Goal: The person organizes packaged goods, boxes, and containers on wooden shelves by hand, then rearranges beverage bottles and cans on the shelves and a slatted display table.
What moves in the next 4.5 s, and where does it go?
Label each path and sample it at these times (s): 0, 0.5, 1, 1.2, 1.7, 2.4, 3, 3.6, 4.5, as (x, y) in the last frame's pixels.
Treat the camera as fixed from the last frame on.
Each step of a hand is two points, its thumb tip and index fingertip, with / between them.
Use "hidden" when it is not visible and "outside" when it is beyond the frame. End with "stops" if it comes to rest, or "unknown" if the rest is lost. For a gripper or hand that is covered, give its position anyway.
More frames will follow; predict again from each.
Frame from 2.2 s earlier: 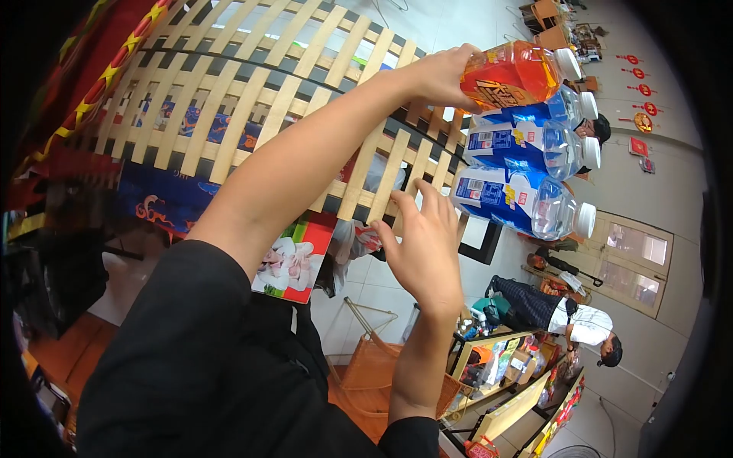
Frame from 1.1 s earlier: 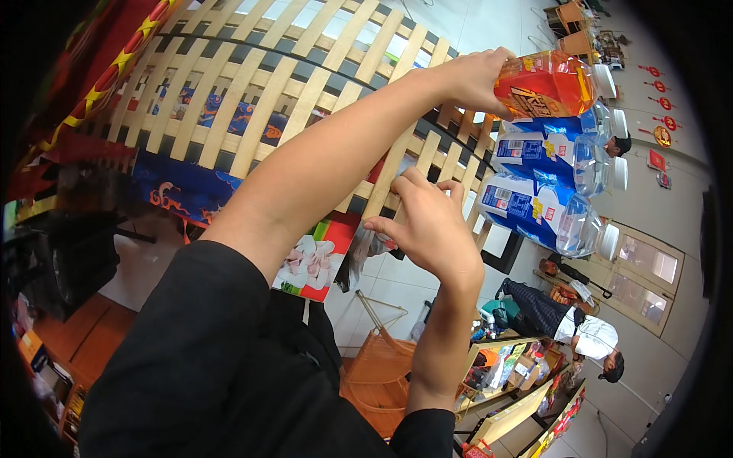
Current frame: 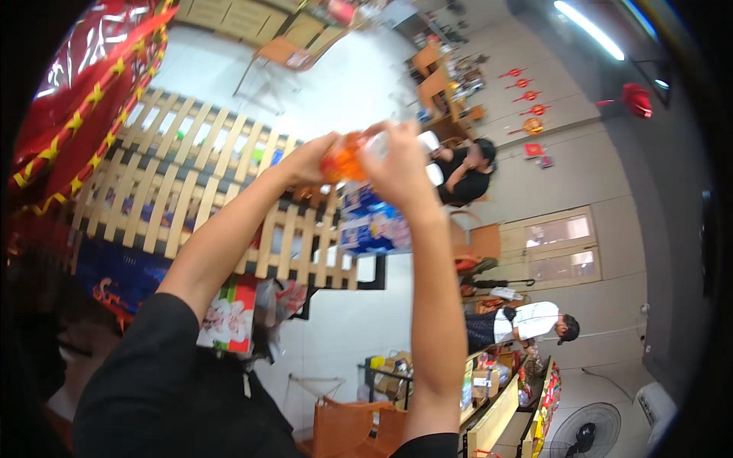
orange iced tea bottle: (349, 157) (380, 232) (287, 432) outside outside outside outside hidden hidden
left hand: (342, 184)/(346, 143) (366, 204)/(380, 155) (259, 415)/(296, 407) (252, 457)/(267, 447) outside outside outside unknown
right hand: (368, 148)/(373, 130) (376, 312)/(388, 310) (301, 452)/(311, 445) outside outside outside outside unknown

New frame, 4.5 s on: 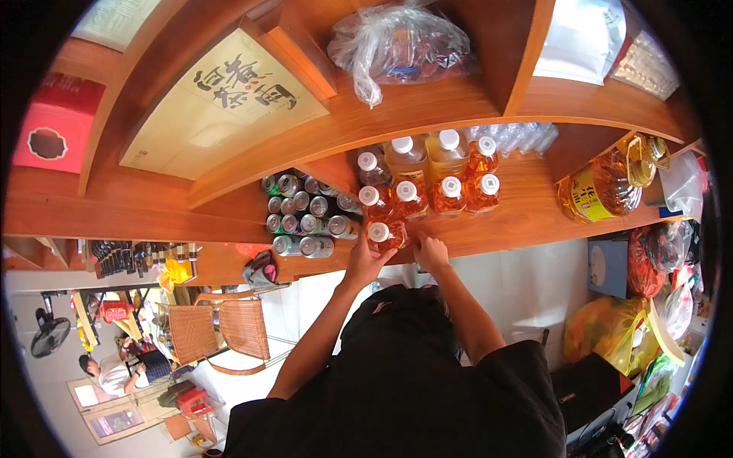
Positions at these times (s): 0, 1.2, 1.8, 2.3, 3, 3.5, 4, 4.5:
left hand: (394, 249)/(374, 222) (381, 255)/(366, 232) (345, 324)/(346, 319) (353, 345)/(356, 341) (321, 428)/(320, 421) unknown
right hand: (415, 245)/(416, 236) (411, 240)/(415, 238) (419, 233)/(416, 228) (417, 263)/(411, 243) (477, 325)/(476, 323) (486, 325)/(482, 325) (530, 323)/(529, 322) (525, 293)/(522, 291)

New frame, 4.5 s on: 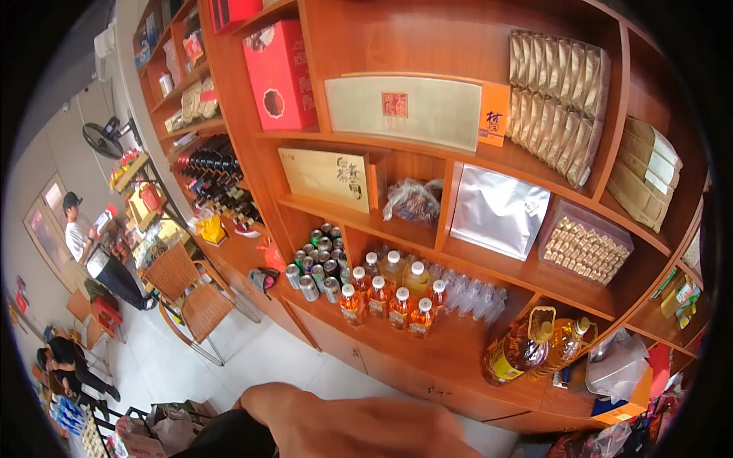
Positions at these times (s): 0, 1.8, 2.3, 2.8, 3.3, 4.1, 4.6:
left hand: outside (96, 442)/(90, 438) outside (107, 455)/(101, 455) outside outside (106, 449)/(108, 457)

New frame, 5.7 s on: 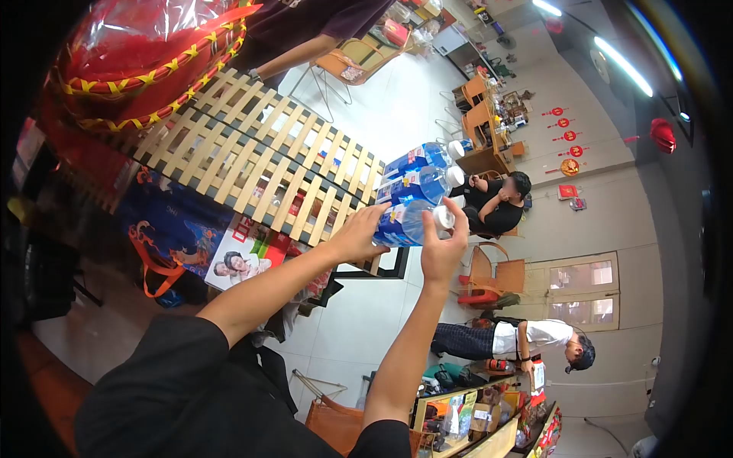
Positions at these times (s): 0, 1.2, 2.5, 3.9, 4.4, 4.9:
blue-label clear drink bottle: (409, 223) (309, 457) outside hidden hidden hidden
left hand: (388, 249)/(390, 203) outside/(294, 446) outside (202, 445)/(199, 441) (159, 366)/(161, 361) (219, 348)/(218, 349)
right hand: (425, 213)/(442, 202) (344, 453)/(338, 453) outside unknown

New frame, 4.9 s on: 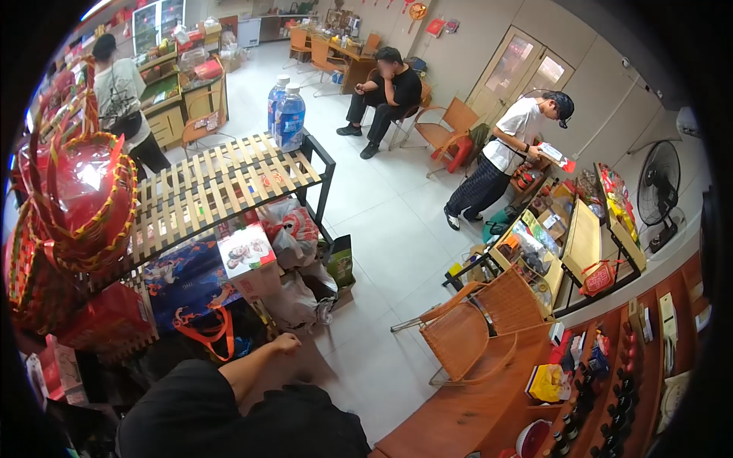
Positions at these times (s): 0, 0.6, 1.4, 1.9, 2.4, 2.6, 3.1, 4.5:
blue-label clear drink bottle: (290, 118) (290, 118) (290, 118) (290, 118) (288, 118) (284, 120) (241, 121) (228, 126)
right hand: (459, 372)/(466, 365) (505, 307)/(505, 303) unknown

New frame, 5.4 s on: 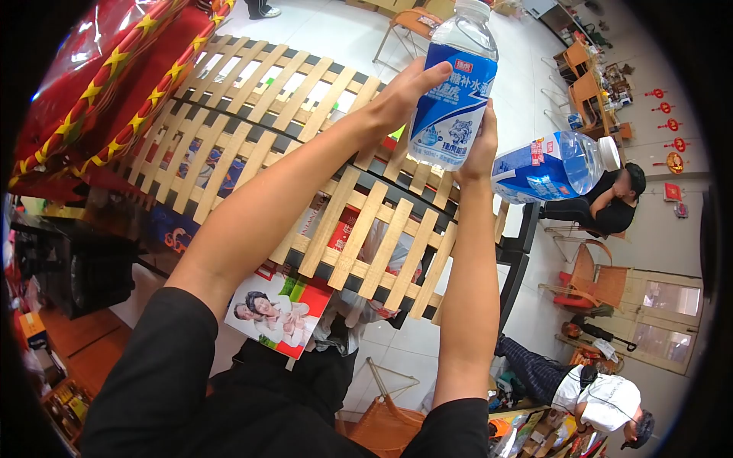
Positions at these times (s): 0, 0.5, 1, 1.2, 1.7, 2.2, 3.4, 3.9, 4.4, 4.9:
blue-label clear drink bottle: (454, 92) (453, 96) (451, 98) (451, 98) (452, 100) (454, 100) (452, 100) (452, 98) (466, 107) (460, 108)
left hand: (454, 66)/(457, 73) (458, 72)/(462, 80) (454, 66)/(455, 80) (445, 59)/(451, 78) (450, 61)/(453, 79) (450, 61)/(452, 79) (454, 62)/(455, 83) (452, 58)/(450, 81) (438, 52)/(451, 76) (441, 61)/(451, 86)

